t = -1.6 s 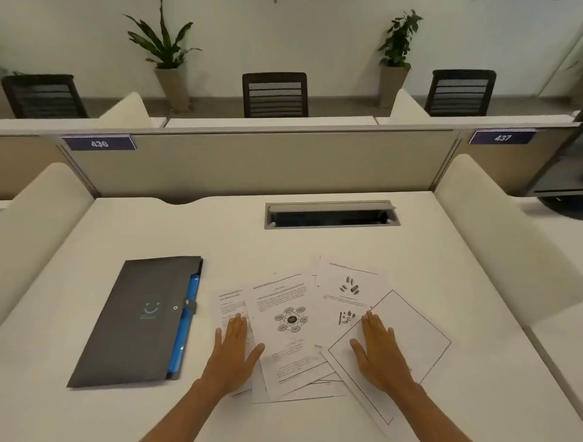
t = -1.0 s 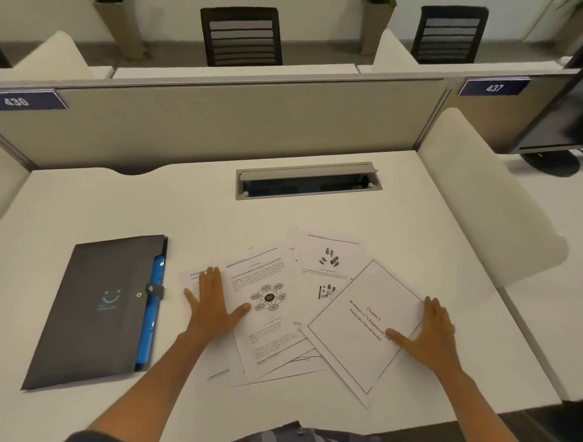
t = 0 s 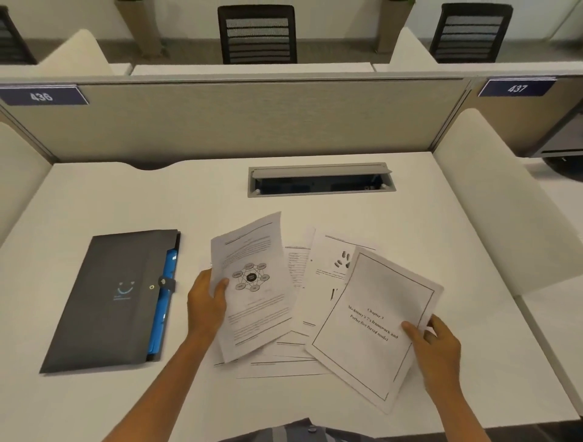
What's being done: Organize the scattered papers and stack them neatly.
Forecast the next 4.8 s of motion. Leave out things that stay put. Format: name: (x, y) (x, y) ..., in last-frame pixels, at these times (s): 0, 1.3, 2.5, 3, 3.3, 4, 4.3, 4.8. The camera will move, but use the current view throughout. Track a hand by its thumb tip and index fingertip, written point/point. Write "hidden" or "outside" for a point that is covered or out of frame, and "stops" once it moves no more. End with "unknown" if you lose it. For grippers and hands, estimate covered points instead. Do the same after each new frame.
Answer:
bordered chapter title sheet: (373, 323) (265, 339) (263, 323) (272, 336) (264, 344) (251, 336) (248, 334) (258, 334)
sheet with dark oval illustrations: (335, 283) (335, 283) (332, 302) hidden hidden hidden hidden hidden
sheet with printed table: (284, 303) (284, 303) (284, 303) (284, 303) (284, 303) (309, 297) (296, 320) (275, 361)
left hand: (227, 278)/(222, 272) (230, 330)/(222, 313) (224, 314)/(217, 298) (231, 318)/(220, 310) (228, 334)/(224, 321) (213, 333)/(206, 321) (210, 331)/(204, 320) (221, 329)/(218, 319)
right hand: (405, 323)/(414, 316) (335, 282)/(341, 269) (368, 284)/(366, 280) (312, 311)/(304, 306) (311, 291)/(308, 290) (316, 296)/(334, 245) (327, 295)/(337, 275) (320, 303)/(312, 301)

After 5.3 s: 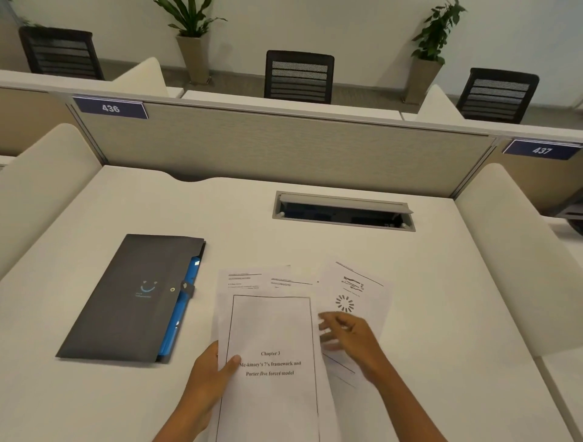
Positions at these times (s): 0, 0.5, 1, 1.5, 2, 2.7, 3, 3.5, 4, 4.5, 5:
bordered chapter title sheet: (271, 366) (258, 361) (266, 354) (273, 345) (270, 366) (246, 357) (248, 353) (249, 343) (256, 363) (245, 371) (217, 359)
sheet with sunburst illustration: (343, 316) (344, 317) (347, 334) (335, 358) hidden hidden hidden hidden hidden hidden hidden
printed text sheet: hidden (323, 349) hidden hidden hidden (307, 340) (310, 343) (315, 339) (316, 357) hidden hidden
left hand: (237, 356)/(236, 344) (224, 356)/(220, 344) (233, 347)/(227, 336) (240, 336)/(237, 323) (236, 356)/(238, 349) (211, 352)/(210, 341) (214, 347)/(211, 337) (218, 342)/(220, 329) (221, 354)/(223, 348) (208, 364)/(207, 359) (177, 362)/(178, 355)
right hand: (321, 316)/(317, 317) (359, 316)/(384, 280) (377, 332)/(389, 314) (361, 332)/(357, 326) (311, 340)/(304, 336) (310, 329)/(328, 278) (317, 335)/(337, 291) (346, 327)/(340, 326) (308, 336)/(302, 332) (280, 341)/(271, 346) (272, 307)/(286, 266)

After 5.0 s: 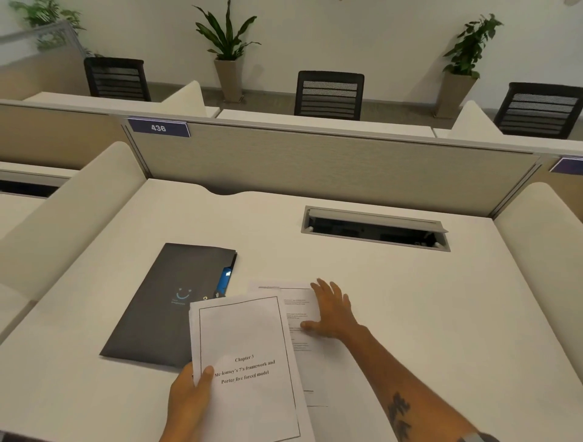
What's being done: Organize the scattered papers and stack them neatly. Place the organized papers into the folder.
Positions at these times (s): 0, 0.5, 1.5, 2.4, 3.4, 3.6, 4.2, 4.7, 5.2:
gray folder with blue dividers: (174, 302) (174, 302) (174, 302) (171, 302) (187, 310) (206, 316) (254, 332) (274, 342) (273, 345)
bordered chapter title sheet: (245, 371) (248, 360) (282, 370) (299, 379) (317, 343) (317, 329) (328, 314) (319, 311) (315, 313)
left hand: (208, 370)/(209, 363) (212, 358)/(214, 352) (247, 358)/(245, 351) (212, 341)/(192, 315) (209, 306)/(209, 297) (219, 306)/(222, 297) (251, 314)/(261, 329) (271, 322)/(271, 312) (273, 326)/(273, 316)
right hand: (300, 322)/(315, 281) (312, 331)/(328, 290) (315, 358)/(310, 351) (324, 384)/(328, 370) (345, 351)/(348, 338) (346, 335)/(349, 321) (361, 299)/(362, 285) (335, 283)/(339, 271) (333, 285)/(338, 275)

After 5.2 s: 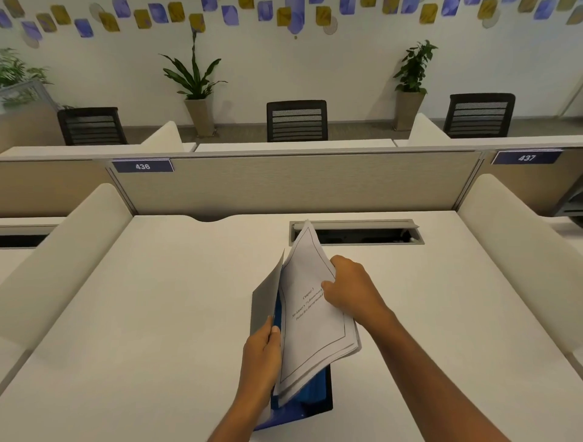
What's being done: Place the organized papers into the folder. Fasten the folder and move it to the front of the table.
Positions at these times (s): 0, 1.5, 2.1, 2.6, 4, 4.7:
bordered chapter title sheet: (312, 308) (289, 334) hidden hidden hidden hidden
left hand: (275, 326)/(274, 320) (277, 321)/(278, 315) (314, 347)/(309, 339) (317, 366)/(306, 339) (299, 356)/(293, 333) (228, 360)/(231, 354)
right hand: (324, 280)/(327, 272) (292, 327)/(295, 329) (321, 332)/(321, 336) (332, 341)/(328, 336) (312, 339)/(312, 334) (316, 365)/(328, 353)

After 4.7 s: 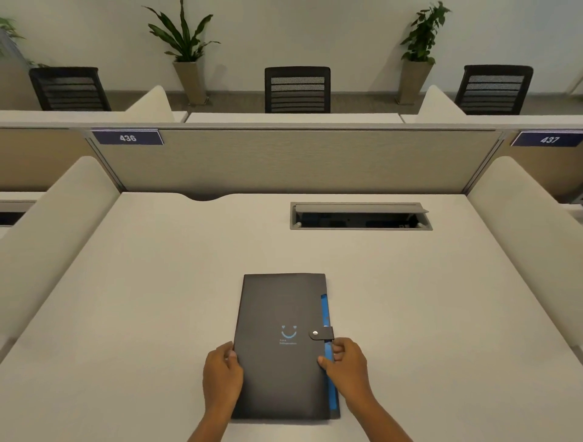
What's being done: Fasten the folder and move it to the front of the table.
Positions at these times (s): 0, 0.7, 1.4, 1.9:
gray folder with blue dividers: (285, 342) (260, 284) (249, 234) (252, 227)
left hand: (228, 352)/(231, 345) (210, 292)/(221, 287) (208, 238)/(218, 237) (214, 232)/(221, 229)
right hand: (320, 358)/(332, 345) (290, 298)/(303, 283) (271, 242)/(285, 235) (269, 235)/(288, 228)

